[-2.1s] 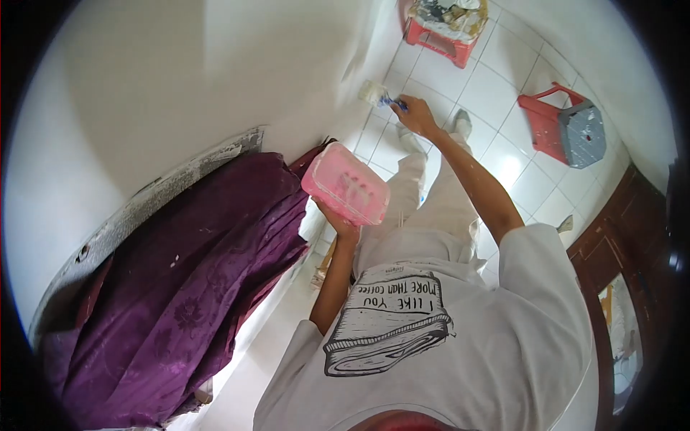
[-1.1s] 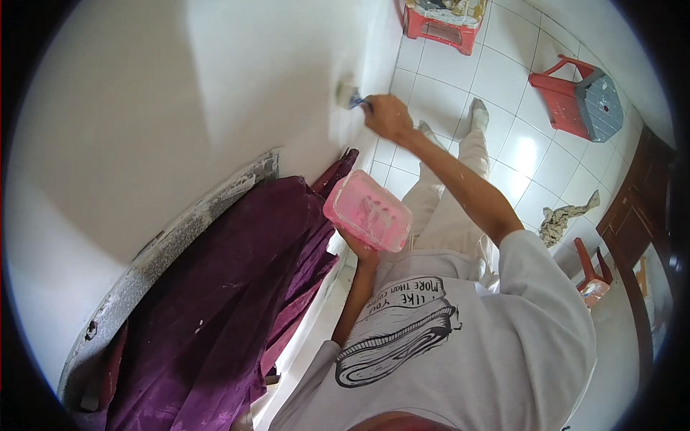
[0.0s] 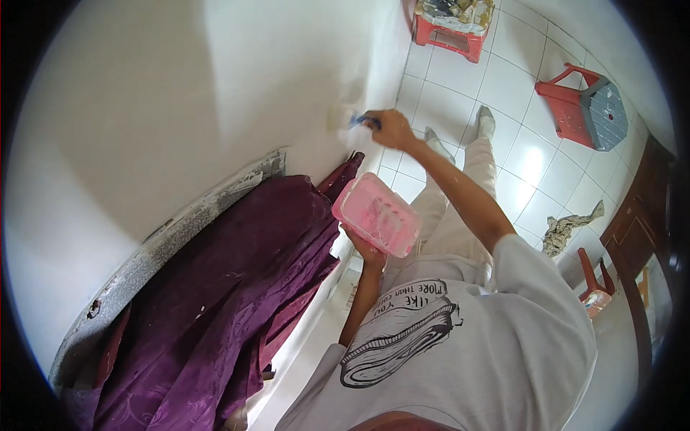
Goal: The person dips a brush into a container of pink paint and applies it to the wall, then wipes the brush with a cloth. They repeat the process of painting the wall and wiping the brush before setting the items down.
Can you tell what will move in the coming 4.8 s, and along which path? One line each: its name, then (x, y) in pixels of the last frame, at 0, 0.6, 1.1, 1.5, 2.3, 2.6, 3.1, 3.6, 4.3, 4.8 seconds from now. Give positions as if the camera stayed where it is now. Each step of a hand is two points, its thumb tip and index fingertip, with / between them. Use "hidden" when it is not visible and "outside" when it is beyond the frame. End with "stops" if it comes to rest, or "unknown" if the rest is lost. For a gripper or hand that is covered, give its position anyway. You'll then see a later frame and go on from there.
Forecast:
blue-handled paintbrush: (351, 120) (334, 139) (334, 134) (390, 95) (380, 84) (329, 114) (365, 82) (394, 77) (389, 83) (310, 89)
pink plastic container: (376, 214) (373, 215) (382, 216) (380, 219) (392, 207) (399, 202) (402, 205) (405, 202) (406, 205) (405, 199)
left hand: (346, 234)/(351, 204) (341, 227)/(352, 202) (346, 225)/(359, 200) (351, 232)/(355, 207) (362, 225)/(364, 196) (368, 216)/(374, 188) (388, 220)/(369, 203) (368, 219)/(379, 191) (376, 221)/(380, 198) (369, 215)/(381, 188)
right hand: (370, 126)/(366, 121) (358, 141)/(352, 135) (351, 143)/(355, 143) (390, 100)/(396, 98) (386, 89)/(395, 92) (356, 112)/(359, 110) (372, 87)/(382, 93) (393, 80)/(403, 87) (400, 90)/(401, 92) (365, 107)/(328, 93)

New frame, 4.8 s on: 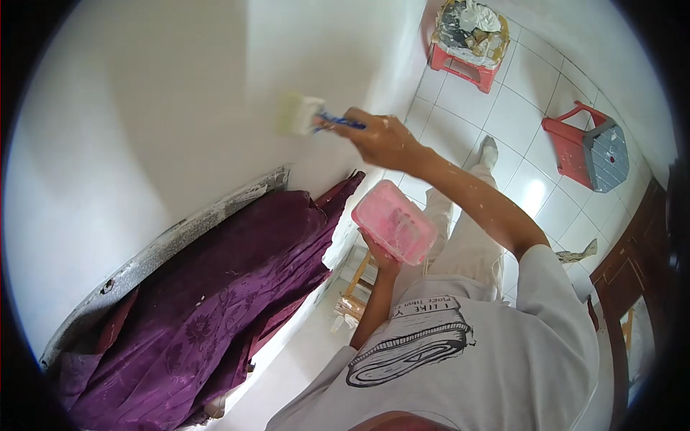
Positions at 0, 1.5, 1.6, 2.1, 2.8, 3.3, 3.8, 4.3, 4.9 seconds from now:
blue-handled paintbrush: (318, 117) (409, 89) (389, 83) (410, 85) (402, 97) (372, 111) (344, 142) (390, 133) (343, 138)
pink plastic container: (395, 222) (405, 208) (403, 207) (410, 201) (407, 204) (401, 208) (389, 224) (371, 224) (365, 215)
left hand: (360, 233)/(374, 209) (390, 228)/(375, 203) (382, 218)/(376, 197) (375, 210)/(393, 189) (375, 210)/(388, 193) (366, 210)/(384, 193) (357, 221)/(368, 207) (350, 239)/(348, 213) (330, 222)/(352, 200)
right hand: (366, 138)/(333, 124) (420, 103)/(406, 91) (411, 100)/(395, 87) (422, 100)/(408, 90) (417, 112)/(400, 100) (393, 127)/(372, 111) (377, 157)/(350, 138) (398, 147)/(384, 133) (364, 154)/(354, 148)

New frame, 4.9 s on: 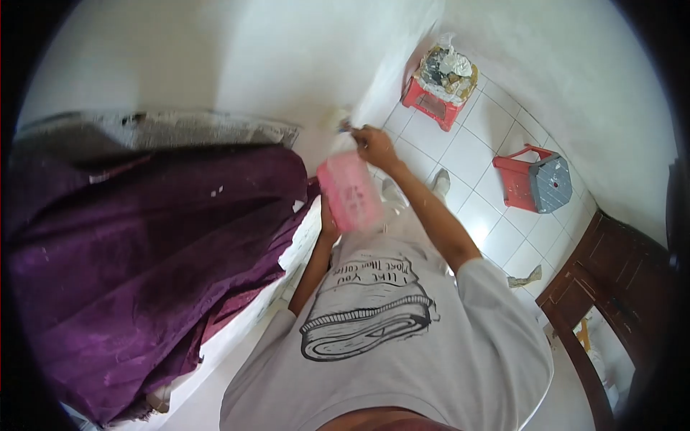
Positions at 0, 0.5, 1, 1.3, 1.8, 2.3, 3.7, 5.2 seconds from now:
blue-handled paintbrush: (343, 124) (351, 123) (350, 148) (451, 119) (562, 132) (565, 124) (484, 88) (501, 83)
pink plastic container: (349, 191) (344, 163) (361, 178) (397, 157) (500, 134) (534, 138) (464, 88) (461, 80)
left hand: (319, 191)/(339, 179) (318, 167)/(346, 158) (330, 167)/(359, 153) (367, 147)/(393, 138) (478, 128)/(491, 119) (524, 116)/(519, 109) (459, 85)/(452, 77) (446, 80)/(436, 75)
right hand: (357, 140)/(350, 134) (356, 143)/(356, 135) (371, 167)/(360, 155) (453, 151)/(449, 140) (549, 149)/(551, 128) (558, 139)/(556, 125) (477, 97)/(480, 87) (498, 95)/(496, 89)

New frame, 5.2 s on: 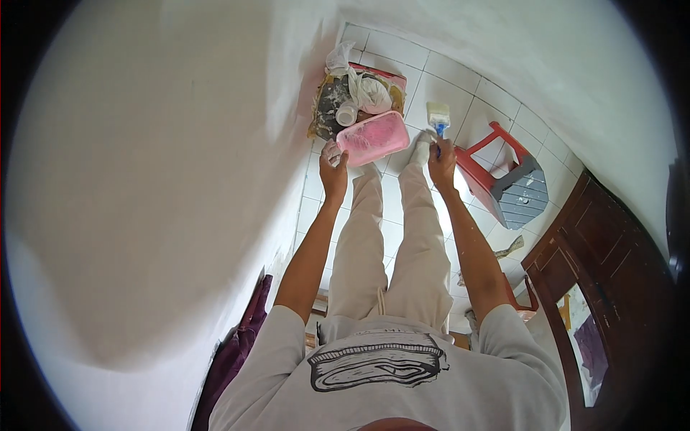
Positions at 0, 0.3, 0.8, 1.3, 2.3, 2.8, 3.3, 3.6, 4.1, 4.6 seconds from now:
blue-handled paintbrush: (439, 125) (413, 87) (338, 100) stops
plastic bag of white putty: (369, 93) (369, 93) (369, 93) (363, 83) (398, 91) (468, 207) (459, 242) (428, 240) (369, 223) (372, 184)
left hand: (347, 150)/(333, 140) (342, 158)/(331, 151) (321, 129)/(314, 125) (324, 98)/(333, 102) (322, 95)/(326, 97) (484, 222)/(464, 160) (484, 269)/(476, 247) (456, 279)/(447, 259) (381, 247)/(376, 238) (389, 210)/(385, 193)
right hand: (434, 144)/(432, 131) (424, 108)/(424, 92) (360, 101)/(356, 94) (360, 89)/(369, 86) (410, 84)/(411, 82) (515, 211)/(512, 198) (616, 274)/(600, 249) (513, 278)/(489, 250) (385, 225)/(374, 211) (379, 171)/(372, 166)

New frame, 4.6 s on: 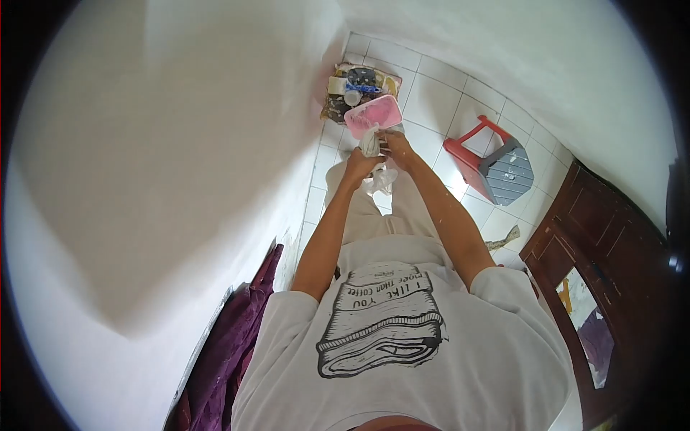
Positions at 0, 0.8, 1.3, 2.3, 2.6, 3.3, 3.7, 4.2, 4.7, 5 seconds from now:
plastic bag of white putty: (372, 145) (362, 138) (364, 137) (374, 140) (375, 140) (379, 134) (379, 132) (368, 136) (362, 143) (364, 144)
left hand: (386, 159)/(382, 149) (368, 145)/(364, 147) (374, 147)/(369, 149) (380, 155)/(377, 153) (384, 156)/(382, 157) (387, 145)/(378, 153) (379, 148)/(378, 145) (369, 152)/(364, 151) (364, 162)/(359, 161) (368, 161)/(363, 162)
right hand: (377, 132)/(371, 131) (361, 129)/(362, 130) (358, 126)/(362, 131) (372, 124)/(372, 128) (374, 125)/(374, 127) (379, 119)/(378, 124) (372, 124)/(376, 120) (362, 127)/(363, 129) (357, 137)/(361, 139) (360, 138)/(361, 140)

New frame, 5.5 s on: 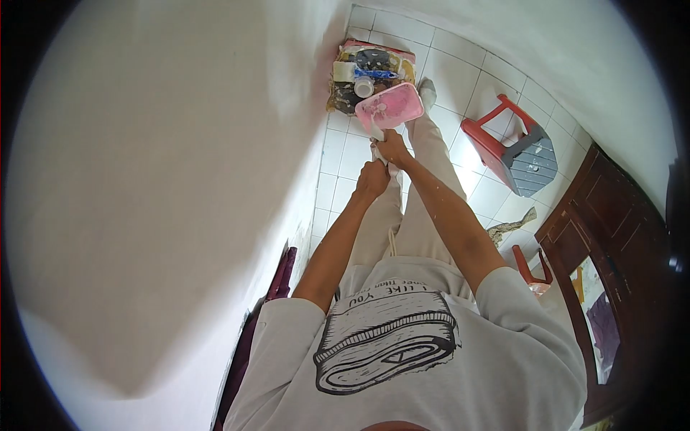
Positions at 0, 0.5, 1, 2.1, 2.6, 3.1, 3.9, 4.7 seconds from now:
plastic bag of white putty: (378, 147) (390, 139) (386, 143) (396, 137) (381, 138) (384, 138) (380, 152) (376, 152)
left hand: (386, 168)/(381, 169) (396, 163)/(390, 162) (394, 163)/(388, 162) (407, 157)/(400, 157) (393, 152)/(385, 157) (390, 154)/(382, 154) (392, 170)/(385, 173) (383, 171)/(377, 173)
right hand: (373, 141)/(375, 134) (389, 133)/(389, 126) (378, 130)/(380, 131) (387, 124)/(395, 124) (370, 125)/(377, 121) (373, 119)/(379, 119) (374, 139)/(376, 137) (375, 128)/(371, 135)

